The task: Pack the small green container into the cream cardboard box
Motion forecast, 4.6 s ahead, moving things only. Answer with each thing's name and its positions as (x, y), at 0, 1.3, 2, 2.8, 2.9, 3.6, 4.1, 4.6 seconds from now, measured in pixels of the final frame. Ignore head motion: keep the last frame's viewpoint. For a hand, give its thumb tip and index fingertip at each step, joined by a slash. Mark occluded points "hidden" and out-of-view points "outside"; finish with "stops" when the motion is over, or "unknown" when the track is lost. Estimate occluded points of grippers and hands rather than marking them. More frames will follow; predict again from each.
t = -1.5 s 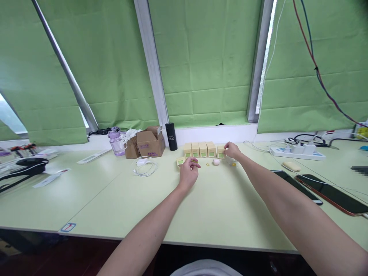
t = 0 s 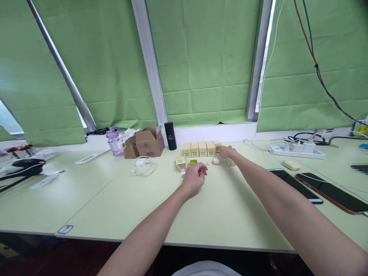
small green container: (193, 162) (193, 162) (195, 163) (206, 163) stops
left hand: (200, 174)/(207, 173) (188, 165)/(191, 161) (191, 168)/(193, 166) (200, 170)/(204, 169) (201, 171)/(206, 167) (205, 172)/(206, 159) (204, 169)/(205, 160) (204, 165)/(203, 161)
right hand: (219, 156)/(216, 149) (211, 179)/(210, 179) (211, 179)/(212, 181) (214, 173)/(211, 164) (213, 173)/(211, 160) (211, 171)/(212, 158) (211, 166)/(212, 159) (212, 170)/(209, 159)

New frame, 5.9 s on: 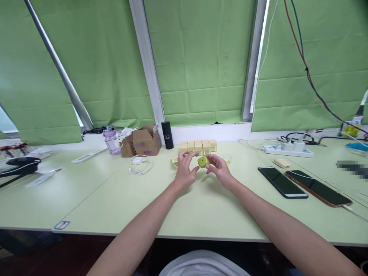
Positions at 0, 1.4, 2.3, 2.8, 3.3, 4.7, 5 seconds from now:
small green container: (202, 162) (193, 158) (197, 160) (199, 161) (198, 162) (200, 165) (200, 165)
left hand: (196, 167)/(199, 155) (196, 163)/(192, 153) (201, 166)/(195, 156) (202, 167)/(196, 157) (202, 168)/(197, 157) (204, 171)/(200, 160) (204, 171)/(200, 160)
right hand: (204, 165)/(204, 158) (207, 166)/(204, 167) (210, 156)/(209, 157) (210, 155)/(209, 157) (205, 162)/(206, 158) (207, 163)/(202, 163) (207, 164)/(201, 163)

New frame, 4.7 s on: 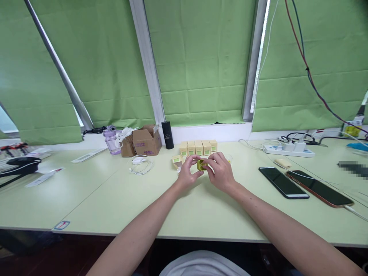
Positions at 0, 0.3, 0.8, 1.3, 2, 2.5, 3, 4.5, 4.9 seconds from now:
left hand: (204, 171)/(200, 160) (204, 171)/(201, 160) (204, 171)/(201, 160) (203, 173)/(202, 161) (202, 170)/(200, 159) (204, 169)/(200, 156) (200, 163)/(200, 166) stops

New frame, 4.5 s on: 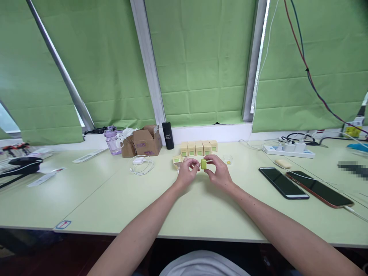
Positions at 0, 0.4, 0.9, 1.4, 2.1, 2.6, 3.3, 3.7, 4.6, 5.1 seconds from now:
left hand: (199, 164)/(199, 167) (199, 164)/(199, 167) (199, 164)/(198, 167) (198, 164)/(198, 167) (197, 166)/(198, 157) (201, 169)/(202, 158) (201, 168)/(202, 158) (201, 168)/(201, 158) (202, 167)/(200, 157) (199, 162)/(198, 160)

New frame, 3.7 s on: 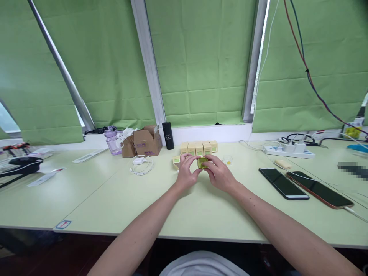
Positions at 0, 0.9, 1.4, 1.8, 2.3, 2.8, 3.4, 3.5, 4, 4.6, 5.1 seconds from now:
small green container: (202, 163) (202, 162) (201, 159) (202, 161) (204, 161) (203, 163) (203, 167) (202, 165) (198, 160) (195, 158) (194, 157)
left hand: (201, 168)/(201, 158) (202, 168)/(200, 158) (199, 162)/(198, 160) (199, 160)/(201, 168) (197, 161)/(200, 166) (200, 170)/(202, 155) (200, 170)/(209, 163) (201, 170)/(207, 162) (202, 166)/(196, 155) (193, 157)/(195, 154) (190, 156)/(194, 157)
right hand: (208, 167)/(200, 165) (207, 168)/(200, 162) (207, 168)/(202, 155) (209, 167)/(201, 160) (206, 165)/(206, 156) (205, 165)/(205, 158) (205, 166)/(205, 156) (207, 164)/(207, 155) (217, 163)/(214, 158) (213, 161)/(211, 158) (213, 151)/(211, 154)

